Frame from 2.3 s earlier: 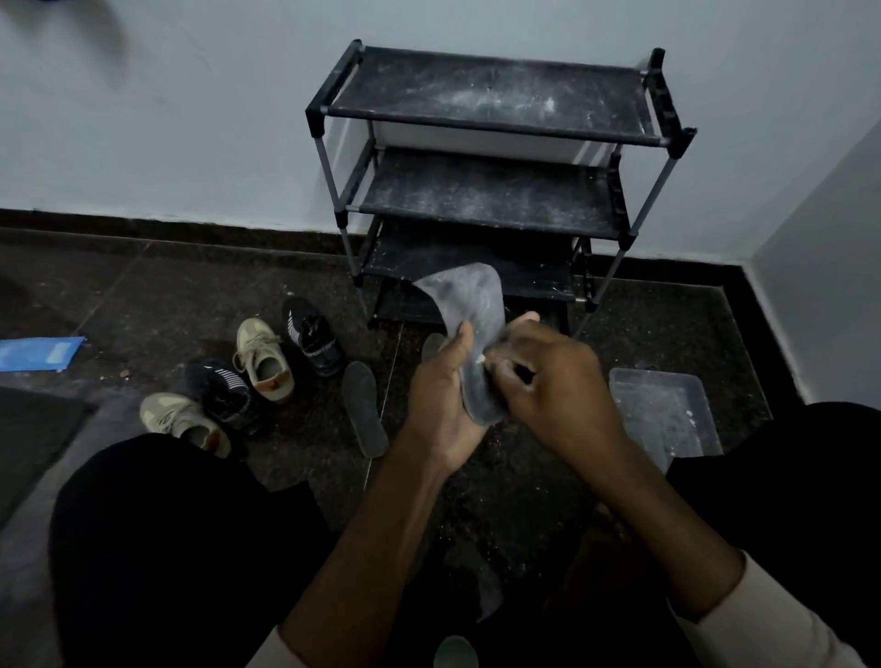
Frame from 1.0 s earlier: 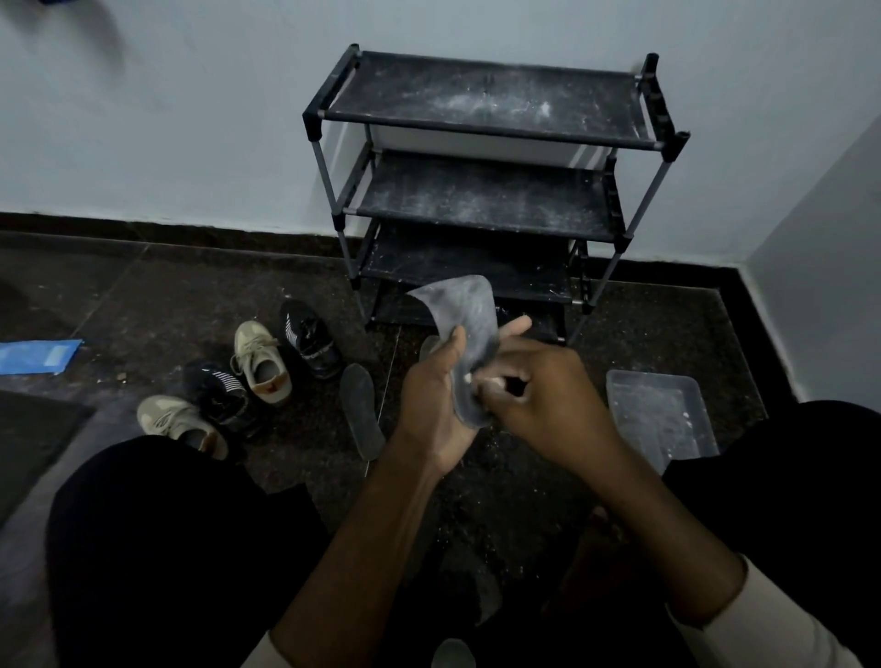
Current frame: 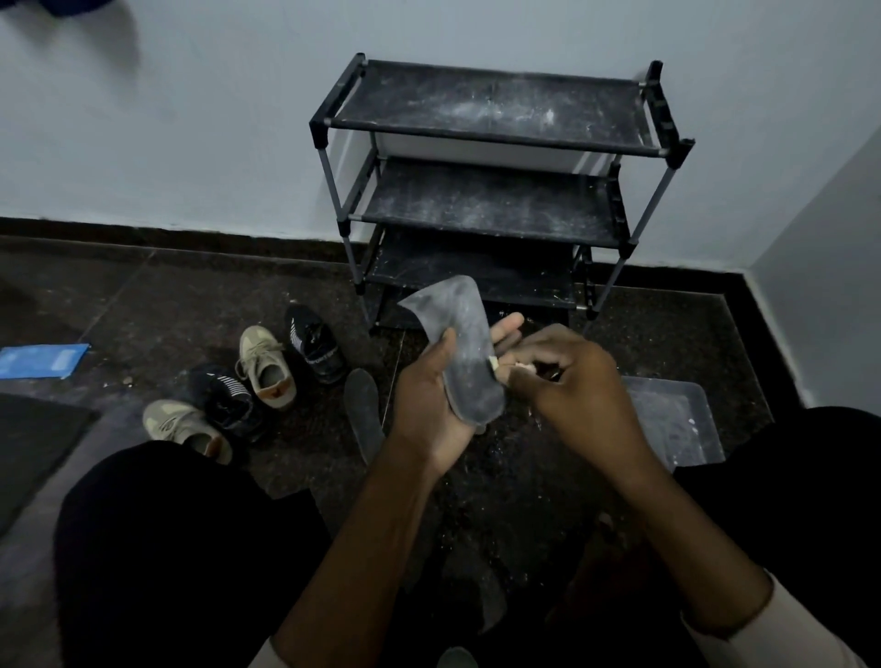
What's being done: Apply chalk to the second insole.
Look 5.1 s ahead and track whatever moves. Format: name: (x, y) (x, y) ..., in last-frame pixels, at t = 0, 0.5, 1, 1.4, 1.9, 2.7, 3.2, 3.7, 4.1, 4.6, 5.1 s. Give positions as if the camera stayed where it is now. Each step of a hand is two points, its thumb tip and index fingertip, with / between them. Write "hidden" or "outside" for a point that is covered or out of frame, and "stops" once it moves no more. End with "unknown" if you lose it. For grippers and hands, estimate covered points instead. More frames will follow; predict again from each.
gray chalk-dusted insole: (469, 344) (443, 337) (461, 342) (458, 342) (469, 352) (474, 345) (474, 355) stops
small piece of white chalk: (496, 364) (470, 396) (472, 392) (482, 380) (487, 381) (472, 377) (457, 409) (465, 379) (465, 395) stops
left hand: (451, 330)/(497, 333) (429, 321)/(480, 320) (446, 327)/(501, 329) (443, 323)/(499, 325) (454, 330)/(508, 334) (463, 339)/(508, 345) (454, 334)/(508, 338) (453, 310)/(528, 352) (446, 318)/(511, 348) (446, 325)/(516, 358) (448, 320)/(510, 345)
right hand: (504, 372)/(497, 365) (477, 399)/(474, 396) (477, 397)/(477, 380) (483, 392)/(486, 370) (493, 390)/(488, 383) (480, 386)/(471, 383) (462, 411)/(453, 403) (471, 380)/(463, 378) (471, 396)/(462, 393) (468, 398)/(458, 394) (475, 400)/(466, 388)

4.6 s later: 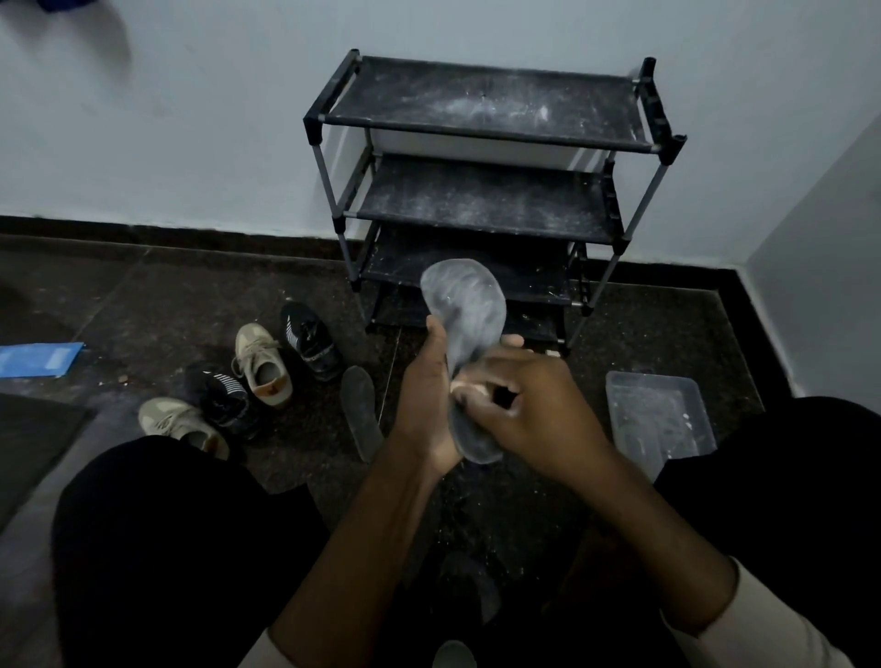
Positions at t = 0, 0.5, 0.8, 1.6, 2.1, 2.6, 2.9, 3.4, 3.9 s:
gray chalk-dusted insole: (465, 353) (466, 350) (466, 347) (474, 341) (475, 352) (477, 349) (478, 354) (473, 353) (484, 365)
small piece of white chalk: (457, 387) (462, 389) (461, 400) (474, 375) (495, 353) (474, 372) (479, 371) (481, 360) (497, 348)
left hand: (440, 320)/(510, 353) (442, 314)/(503, 339) (443, 321)/(504, 339) (445, 323)/(500, 339) (456, 323)/(501, 336) (452, 327)/(503, 341) (461, 327)/(496, 346) (460, 331)/(489, 345) (473, 333)/(501, 344)
right hand: (461, 392)/(451, 388) (468, 394)/(460, 382) (466, 403)/(457, 393) (478, 377)/(475, 373) (503, 355)/(499, 352) (481, 375)/(471, 373) (483, 371)/(481, 360) (491, 371)/(488, 365) (506, 352)/(501, 355)

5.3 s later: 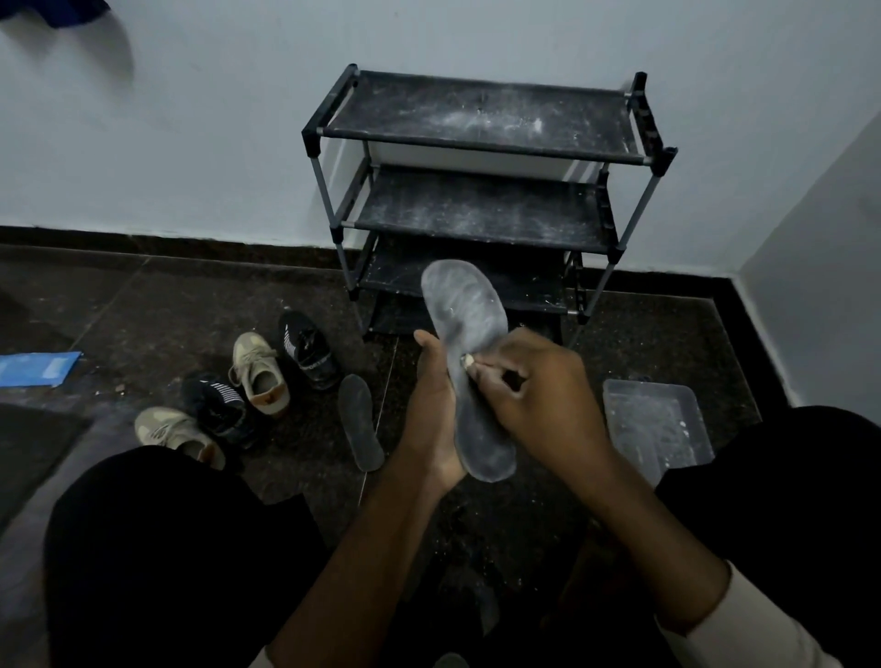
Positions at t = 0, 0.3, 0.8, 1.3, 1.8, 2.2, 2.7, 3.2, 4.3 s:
gray chalk-dusted insole: (467, 373) (467, 384) (472, 366) (470, 384) (468, 380) (467, 387) (472, 385) (478, 385) (490, 384)
small piece of white chalk: (469, 361) (465, 364) (461, 379) (468, 378) (458, 412) (457, 412) (468, 365) (494, 361) (511, 342)
left hand: (426, 335)/(481, 357) (455, 332)/(510, 352) (454, 335)/(506, 357) (447, 335)/(495, 358) (459, 345)/(507, 363) (454, 348)/(504, 367) (457, 345)/(506, 357) (477, 342)/(501, 363) (508, 415)/(517, 373)
right hand: (475, 365)/(474, 373) (471, 367)/(467, 365) (465, 389)/(460, 387) (476, 378)/(470, 376) (464, 415)/(452, 416) (464, 415)/(454, 415) (475, 372)/(468, 370) (500, 364)/(497, 368) (519, 348)/(515, 357)

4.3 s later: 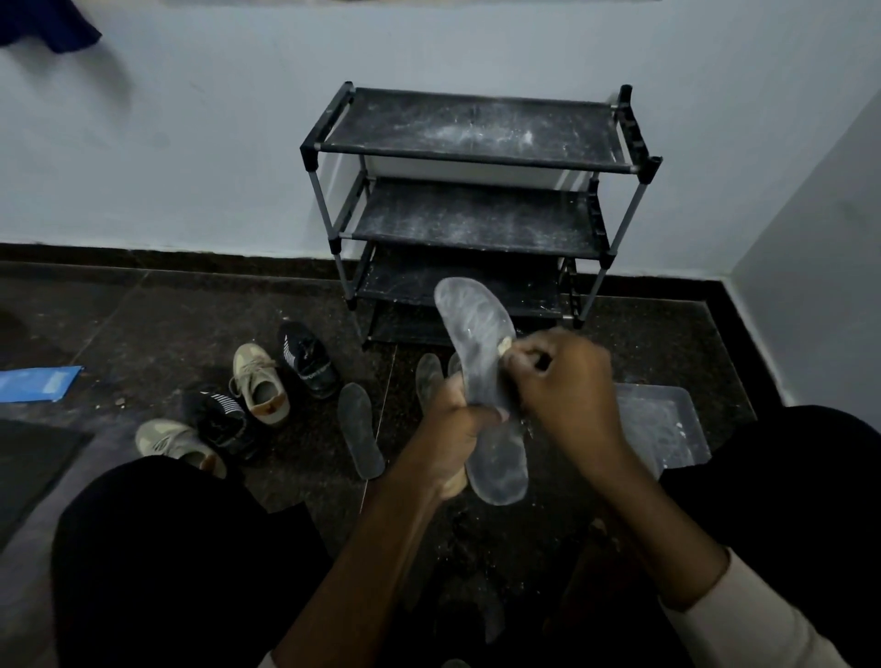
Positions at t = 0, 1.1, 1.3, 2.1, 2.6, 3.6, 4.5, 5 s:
gray chalk-dusted insole: (486, 387) (479, 393) (495, 391) (477, 390) (496, 394) (500, 397) (486, 385) (479, 405)
small piece of white chalk: (505, 346) (479, 360) (504, 336) (472, 366) (485, 351) (482, 346) (512, 348) (489, 372)
left hand: (504, 416)/(512, 376) (508, 411)/(519, 370) (515, 421)/(524, 376) (507, 407)/(514, 366) (521, 423)/(527, 380) (517, 415)/(509, 346) (516, 398)/(517, 351) (494, 397)/(503, 367)
right hand: (513, 351)/(509, 360) (487, 372)/(479, 368) (515, 342)/(508, 341) (485, 379)/(476, 370) (498, 357)/(490, 346) (499, 349)/(487, 344) (518, 346)/(515, 340) (509, 374)/(492, 363)

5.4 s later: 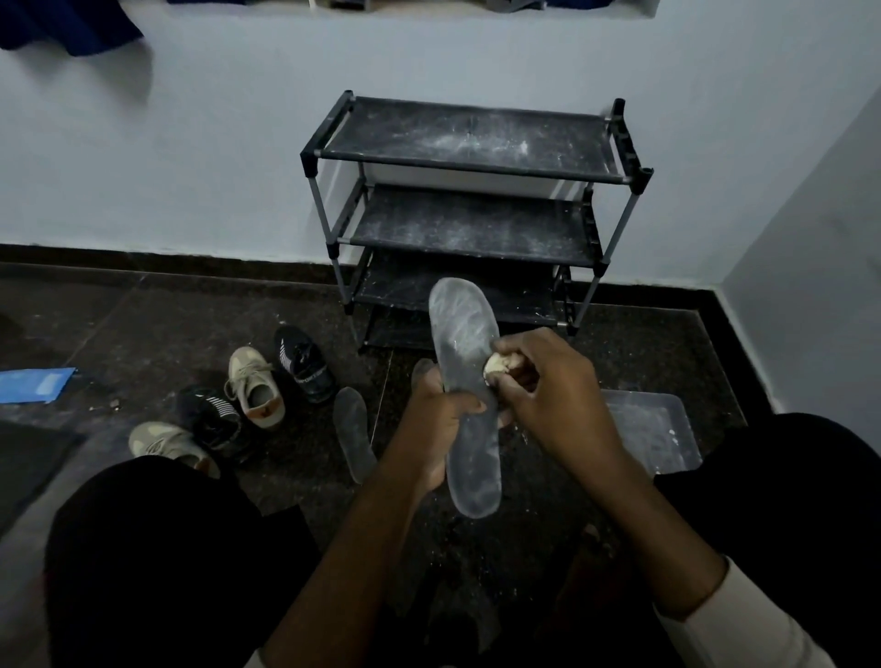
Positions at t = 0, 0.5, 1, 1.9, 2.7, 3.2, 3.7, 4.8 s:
gray chalk-dusted insole: (474, 391) (478, 393) (471, 388) (478, 395) (477, 401) (475, 406) (480, 399) (479, 414)
small piece of white chalk: (498, 365) (494, 363) (486, 372) (498, 359) (490, 364) (474, 381) (490, 364) (465, 375)
left hand: (489, 407)/(497, 379) (492, 407)/(503, 379) (487, 405)/(495, 379) (496, 410)/(506, 372) (499, 406)/(512, 395) (502, 406)/(516, 398) (497, 404)/(506, 373) (501, 406)/(513, 405)
right hand: (495, 377)/(498, 352) (504, 369)/(498, 348) (496, 378)/(495, 386) (506, 361)/(503, 359) (500, 364)/(493, 366) (484, 382)/(479, 387) (499, 364)/(497, 370) (474, 381)/(468, 381)

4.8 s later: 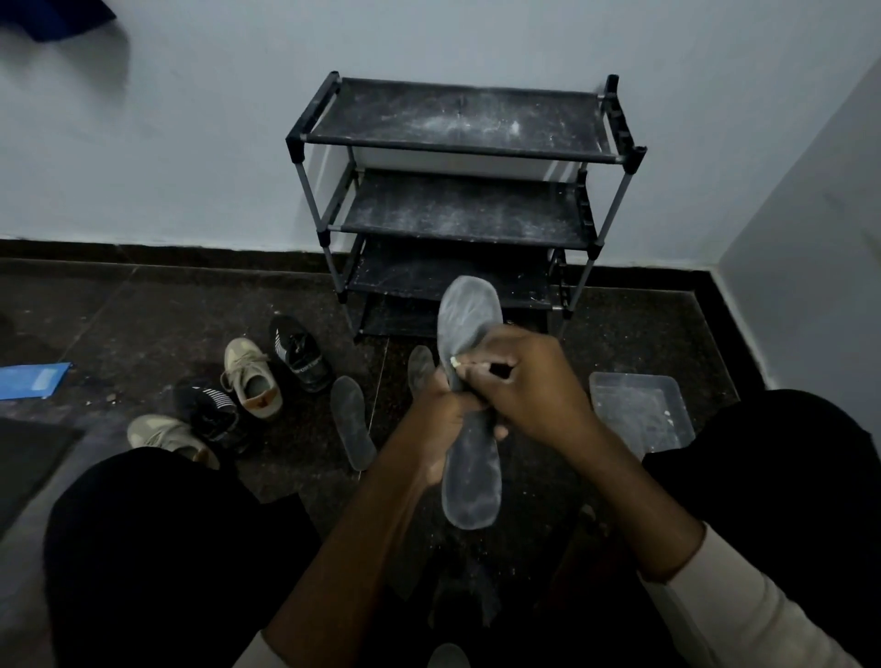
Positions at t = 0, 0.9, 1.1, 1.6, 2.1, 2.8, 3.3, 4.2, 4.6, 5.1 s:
gray chalk-dusted insole: (471, 399) (476, 393) (484, 394) (469, 396) (477, 394) (481, 399) (468, 402) (481, 409) (476, 418) (481, 422)
small piece of white chalk: (456, 361) (466, 347) (487, 330) (456, 356) (465, 342) (461, 345) (449, 364) (495, 335) (477, 349) (486, 345)
left hand: (493, 391)/(505, 390) (500, 401)/(516, 374) (503, 402)/(517, 372) (496, 399)/(506, 379) (499, 401)/(515, 381) (504, 403)/(516, 382) (476, 381)/(491, 391) (505, 395)/(501, 353) (480, 389)/(487, 367) (481, 387)/(488, 366)
right hand: (465, 366)/(459, 366) (475, 347)/(467, 349) (495, 328)/(491, 331) (465, 354)/(461, 356) (471, 340)/(462, 338) (472, 343)/(460, 344) (460, 368)/(446, 375) (506, 334)/(498, 330) (486, 353)/(481, 346) (494, 348)/(491, 355)

